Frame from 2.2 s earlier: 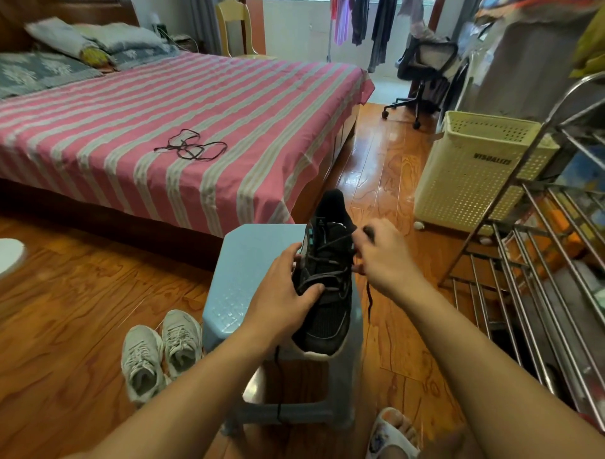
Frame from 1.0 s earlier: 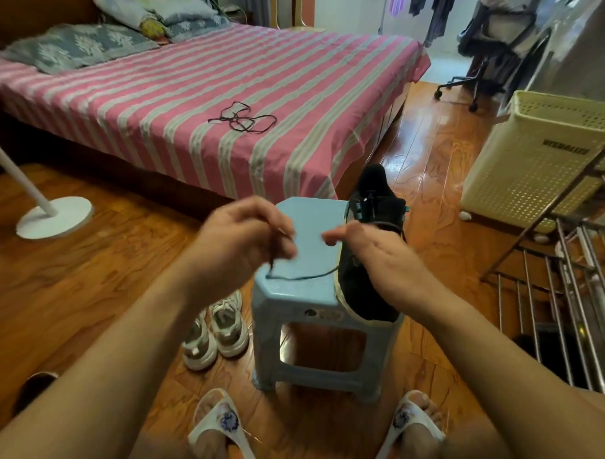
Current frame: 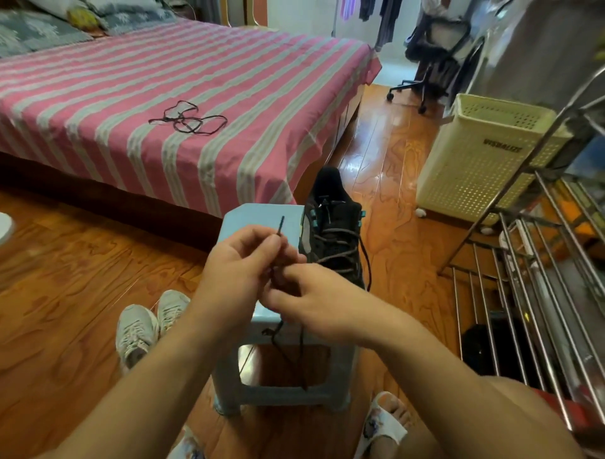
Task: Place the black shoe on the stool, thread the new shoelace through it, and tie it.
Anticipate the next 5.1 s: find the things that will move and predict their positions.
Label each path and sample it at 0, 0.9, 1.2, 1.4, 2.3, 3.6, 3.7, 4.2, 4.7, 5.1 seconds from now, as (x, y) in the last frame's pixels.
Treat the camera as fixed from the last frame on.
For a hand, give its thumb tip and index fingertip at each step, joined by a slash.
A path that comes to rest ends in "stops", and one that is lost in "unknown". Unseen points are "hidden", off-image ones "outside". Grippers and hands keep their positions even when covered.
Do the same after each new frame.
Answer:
black sneaker: (333, 241) (328, 260) (328, 259) (326, 258) (325, 258) (332, 249) (331, 257) stops
dark gray shoelace: (326, 254) (317, 267) (320, 265) (316, 265) (315, 265) (324, 241) (329, 260) (327, 252) stops
left hand: (278, 239)/(289, 243) (310, 245)/(308, 254) (312, 246)/(309, 252) (310, 244)/(304, 252) (312, 245)/(311, 245) (336, 260)/(349, 258) (312, 246)/(326, 258) (319, 240)/(316, 242) (320, 233)/(321, 236) (318, 244)/(321, 249)
right hand: (267, 291)/(270, 303) (333, 251)/(320, 246) (332, 246)/(322, 237) (331, 247)/(319, 235) (320, 242)/(317, 234) (335, 242)/(332, 240) (343, 235)/(340, 223) (340, 250)/(341, 251) (341, 251)/(339, 239) (345, 244)/(341, 236)

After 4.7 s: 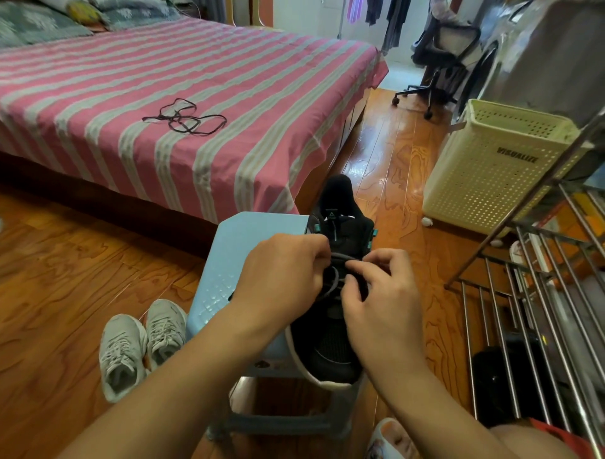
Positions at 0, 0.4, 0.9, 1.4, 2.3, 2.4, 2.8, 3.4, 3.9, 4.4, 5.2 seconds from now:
black sneaker: (335, 284) (338, 283) (336, 283) (338, 283) (353, 287) stops
dark gray shoelace: (336, 274) (338, 275) (334, 273) (338, 273) (366, 269) (368, 274) (360, 274) (361, 277) (369, 268) (364, 281) (343, 275)
left hand: (325, 253)/(327, 256) (323, 266)/(327, 271) (318, 258)/(314, 262) (326, 258)/(333, 257) (346, 277)/(347, 267) (350, 289)/(343, 268) (352, 295)/(341, 267) (358, 309)/(347, 246) (352, 303)/(338, 248) (322, 268)/(345, 236) (248, 144)/(251, 151)
right hand: (350, 274)/(348, 260) (355, 266)/(350, 256) (352, 266)/(347, 256) (354, 264)/(352, 258) (503, 217)/(499, 216) (412, 231)/(414, 232) (367, 261)/(384, 270) (381, 262)/(381, 242) (464, 264)/(465, 267) (431, 241)/(418, 236) (396, 251)/(379, 256)

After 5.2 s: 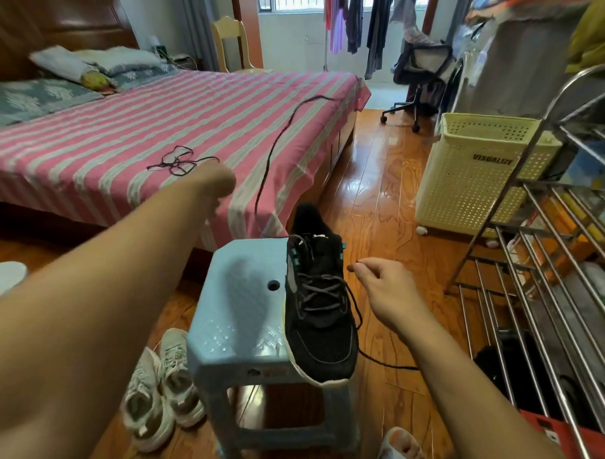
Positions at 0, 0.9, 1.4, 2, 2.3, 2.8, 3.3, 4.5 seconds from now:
dark gray shoelace: (320, 287) (341, 291) (341, 288) (317, 273) (315, 278) (312, 271) (308, 274) (318, 279)
left hand: (227, 185)/(231, 190) (341, 261)/(344, 254) (343, 263)/(344, 254) (103, 235)/(102, 228) (269, 259)/(265, 229) (201, 250)/(198, 248) (171, 244)/(168, 239) (259, 280)/(263, 271)
right hand: (355, 261)/(343, 266) (357, 274)/(351, 278) (351, 265)/(346, 269) (371, 274)/(334, 254) (360, 272)/(328, 252) (364, 263)/(339, 252) (344, 269)/(316, 265) (428, 240)/(408, 255)

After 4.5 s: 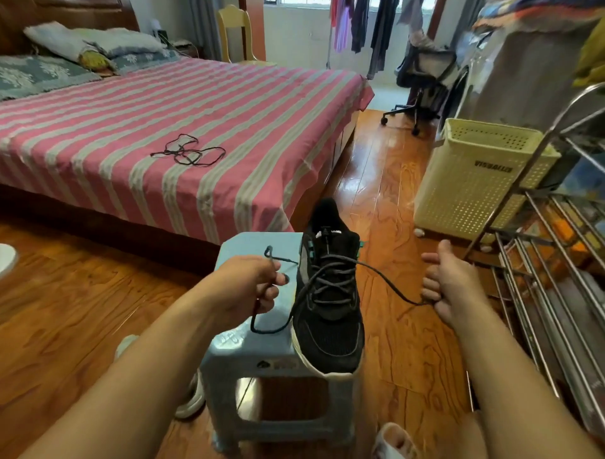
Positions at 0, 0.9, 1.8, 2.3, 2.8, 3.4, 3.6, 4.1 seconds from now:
black sneaker: (328, 287) (334, 291) (332, 294) (330, 295) (330, 293) (267, 282) (260, 290) (270, 283)
dark gray shoelace: (331, 274) (344, 292) (348, 292) (346, 291) (339, 288) (238, 269) (256, 221) (235, 265)
left hand: (275, 274)/(280, 264) (338, 263)/(346, 260) (354, 254)/(355, 247) (347, 250)/(351, 246) (357, 242)/(352, 244) (205, 197)/(216, 197) (246, 202)/(259, 209) (180, 179)/(191, 186)
right hand: (441, 241)/(420, 256) (423, 234)/(399, 243) (365, 256)/(356, 264) (354, 253)/(360, 276) (348, 256)/(354, 270) (338, 226)/(329, 207) (294, 234)/(283, 215) (311, 265)/(292, 243)

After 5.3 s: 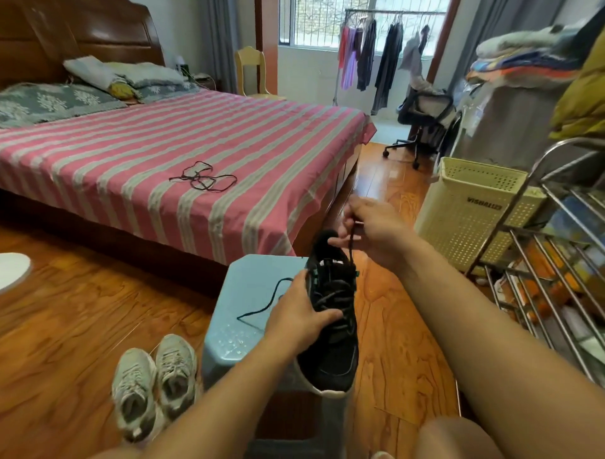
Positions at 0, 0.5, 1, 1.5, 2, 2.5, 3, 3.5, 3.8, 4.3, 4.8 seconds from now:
dark gray shoelace: (336, 289) (329, 294) (315, 305) (327, 316) (328, 314) (332, 316) (333, 314) (332, 312) (333, 298) stops
left hand: (343, 312)/(317, 269) (299, 239)/(315, 244) (262, 261)/(277, 264) (312, 281)/(307, 303) (311, 283)/(309, 302) (314, 278)/(313, 295) (307, 275)/(309, 295) (311, 264)/(308, 287) (305, 262)/(309, 267) (304, 271)/(317, 254) (275, 256)/(282, 246)
right hand: (349, 197)/(344, 213) (310, 234)/(312, 252) (308, 322)/(318, 336) (317, 263)/(307, 256) (317, 263)/(306, 257) (318, 263)/(306, 260) (315, 263)/(305, 257) (314, 260)/(310, 264) (358, 183)/(353, 185) (319, 232)/(321, 237) (345, 210)/(342, 214)

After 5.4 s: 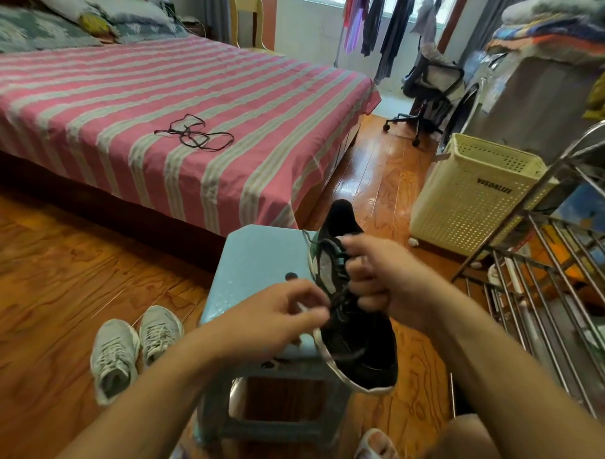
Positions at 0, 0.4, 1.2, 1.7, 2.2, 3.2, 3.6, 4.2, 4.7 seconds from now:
dark gray shoelace: (336, 293) (351, 269) (353, 292) (350, 294) (345, 284) (342, 291) (355, 269) (351, 282) (348, 281)
left hand: (322, 306)/(328, 307) (341, 281)/(350, 277) (341, 272)/(337, 274) (337, 258)/(333, 261) (331, 255)/(336, 252) (337, 252)/(340, 238) (339, 260)/(338, 236) (379, 240)/(387, 243) (382, 246)/(383, 245)
right hand: (343, 242)/(353, 249) (341, 277)/(346, 234) (357, 241)/(348, 231) (354, 244)/(344, 233) (352, 251)/(342, 236) (342, 251)/(330, 239) (470, 206)/(461, 194) (391, 259)/(385, 260) (387, 256)/(382, 257)

